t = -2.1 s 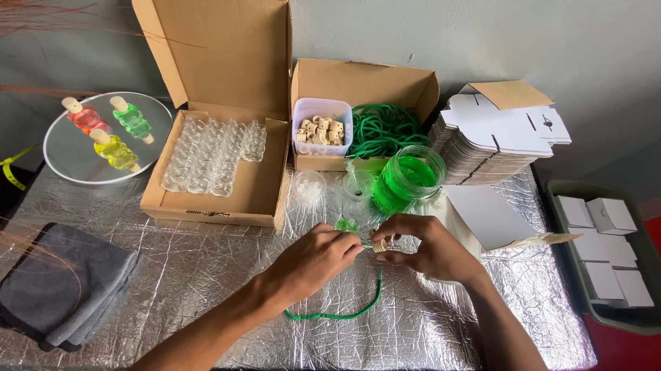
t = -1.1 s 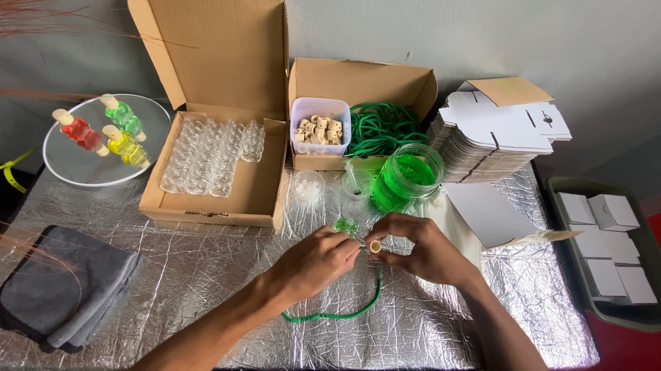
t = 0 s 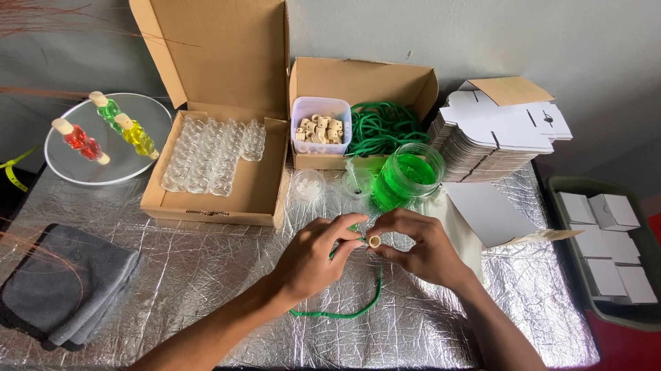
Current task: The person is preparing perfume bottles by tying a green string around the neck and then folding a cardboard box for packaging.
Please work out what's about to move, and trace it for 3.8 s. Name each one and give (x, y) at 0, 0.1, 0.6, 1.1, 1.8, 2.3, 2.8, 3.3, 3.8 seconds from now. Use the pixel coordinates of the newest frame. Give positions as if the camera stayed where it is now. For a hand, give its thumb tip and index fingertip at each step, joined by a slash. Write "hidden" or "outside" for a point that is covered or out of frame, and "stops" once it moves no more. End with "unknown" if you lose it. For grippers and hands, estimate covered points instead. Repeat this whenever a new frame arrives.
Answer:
wooden bottle cap: (374, 241) (374, 241) (372, 246) (367, 241) (360, 240) (359, 244) (361, 243) (357, 238) (362, 242)
left hand: (356, 242)/(363, 220) (356, 241)/(364, 219) (358, 246)/(366, 224) (358, 244)/(374, 226) (357, 242)/(364, 232) (354, 241)/(364, 236) (362, 247)/(369, 237) (357, 243)/(365, 230) (363, 250)/(369, 237)
right hand: (370, 250)/(366, 234) (370, 251)/(365, 233) (367, 257)/(364, 238) (368, 250)/(366, 231) (370, 244)/(367, 235) (367, 248)/(367, 243) (371, 244)/(371, 242) (379, 236)/(377, 226) (374, 236)/(368, 233)

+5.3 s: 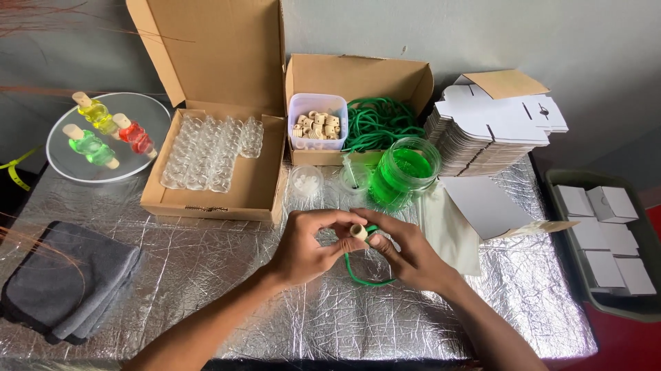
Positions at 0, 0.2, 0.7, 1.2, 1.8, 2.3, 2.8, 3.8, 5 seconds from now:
green string: (356, 279) (362, 273) (349, 275) (369, 249) (372, 243) (360, 219) (356, 216) (327, 216) (328, 249)
wooden bottle cap: (357, 232) (356, 226) (351, 221) (343, 215) (343, 216) (325, 199) (318, 195) (286, 172) hidden
left hand: (362, 240)/(365, 222) (361, 234)/(369, 221) (360, 235)/(362, 221) (348, 227)/(351, 210) (347, 228)/(352, 210) (337, 212)/(335, 193) (328, 205)/(324, 189) (289, 172)/(300, 166) (319, 211)/(328, 210)
right hand: (373, 234)/(353, 208) (368, 235)/(348, 226) (356, 241)/(348, 264) (364, 234)/(369, 271) (376, 226)/(374, 260) (366, 250)/(375, 271) (354, 289)/(346, 293) (367, 293)/(375, 309) (357, 286)/(336, 229)

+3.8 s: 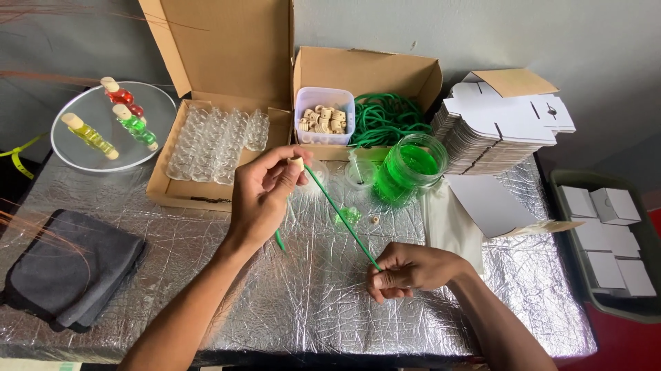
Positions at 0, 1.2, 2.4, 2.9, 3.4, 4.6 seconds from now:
green string: (336, 209) (337, 243) (364, 252) (370, 235) (362, 232) (334, 230)
wooden bottle cap: (296, 164) hidden (330, 266) hidden hidden hidden
left hand: (299, 164)/(311, 159) (329, 204)/(338, 203) (351, 214)/(348, 210) (369, 237)/(380, 242) (348, 222)/(340, 246) (356, 231)/(363, 230)
right hand: (373, 287)/(380, 303) (363, 280)/(343, 224) (394, 241)/(382, 240) (387, 231)/(369, 229) (379, 232)/(376, 229) (382, 213)/(372, 214)

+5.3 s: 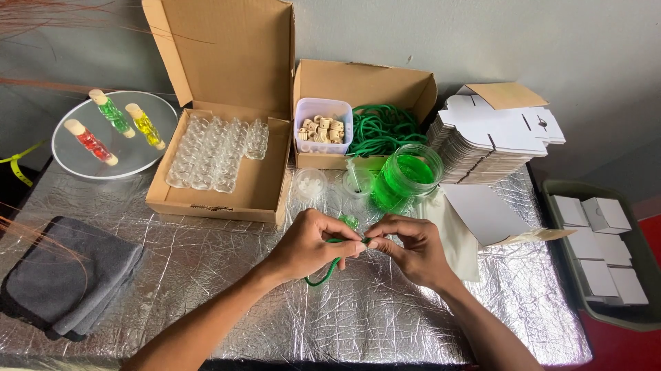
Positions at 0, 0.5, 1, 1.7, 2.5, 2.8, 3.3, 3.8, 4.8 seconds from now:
green string: (330, 270) (339, 267) (334, 242) (367, 227) (333, 240) (335, 242) (335, 245) (336, 245) (331, 261)
small wooden bead: hidden hidden hidden hidden hidden (376, 217) (376, 223) (375, 227) (374, 231)
left hand: (356, 250)/(363, 250) (367, 244)/(372, 240) (363, 241)/(370, 235) (355, 238)/(360, 233) (355, 230)/(357, 240) (357, 238)/(364, 241) (359, 239)/(362, 247) (361, 241)/(365, 248) (359, 239)/(366, 237)
right hand: (367, 245)/(366, 236) (372, 240)/(371, 233) (372, 234)/(372, 234) (373, 223)/(372, 229) (375, 233)/(366, 227) (382, 221)/(375, 210) (379, 229)/(374, 218) (375, 234)/(373, 223) (376, 238)/(374, 227)

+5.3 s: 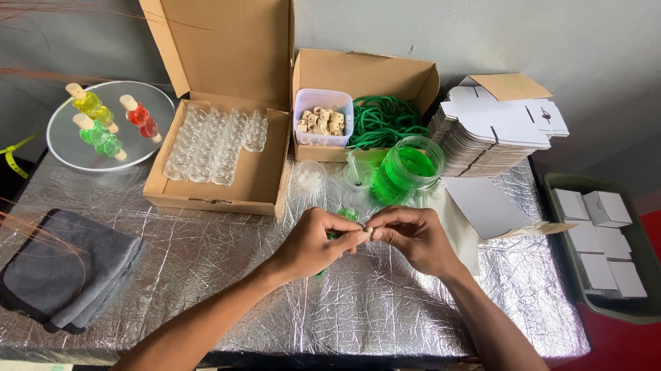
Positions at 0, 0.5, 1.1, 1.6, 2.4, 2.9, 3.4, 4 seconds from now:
green string: (330, 239) (329, 264) (333, 237) (334, 236) (333, 235) (333, 237) (330, 260) (327, 260)
left hand: (362, 239)/(368, 240) (365, 232)/(368, 245) (364, 237)/(367, 234) (364, 236)/(369, 234) (365, 236)/(368, 232) (367, 239)/(371, 237) (361, 230)/(365, 233) (360, 227)/(362, 228)
right hand: (370, 235)/(365, 225) (370, 232)/(366, 222) (372, 234)/(371, 217) (384, 225)/(377, 205) (382, 230)/(374, 225) (390, 218)/(375, 228) (382, 228)/(374, 232) (380, 225)/(374, 230)

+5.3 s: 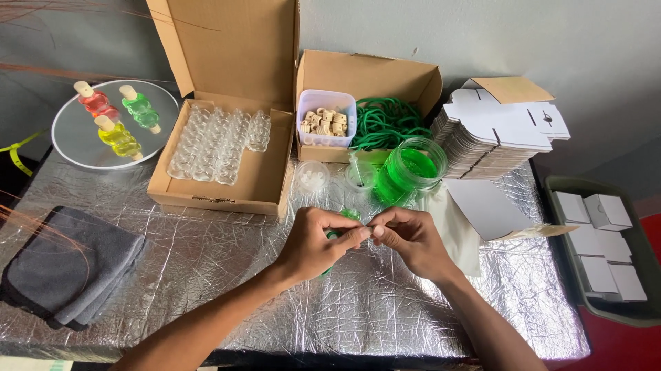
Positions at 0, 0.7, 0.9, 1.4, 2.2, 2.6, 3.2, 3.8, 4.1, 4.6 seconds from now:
green string: (333, 237) (353, 239) (372, 221) (405, 209) (409, 258) (400, 261) (399, 262) (397, 263) (396, 256) (400, 262)
wooden bottle cap: hidden hidden hidden (348, 228) (364, 236) (360, 237) (358, 230) (366, 227) (367, 220) (376, 211)
left hand: (366, 232)/(370, 231) (369, 237)/(372, 227) (365, 233)/(368, 224) (363, 230)/(367, 222) (369, 242)/(372, 235) (372, 244)/(375, 232) (376, 245)/(369, 229) (373, 229)/(364, 220) (360, 207)/(361, 205) (346, 230)/(350, 200)
right hand: (374, 229)/(370, 232) (375, 224)/(379, 235) (411, 201)/(411, 211) (466, 198)/(464, 207) (382, 234)/(381, 243) (380, 235)/(379, 249) (376, 232)/(374, 235) (372, 226)/(375, 233) (376, 219)/(372, 215) (373, 221)/(375, 200)

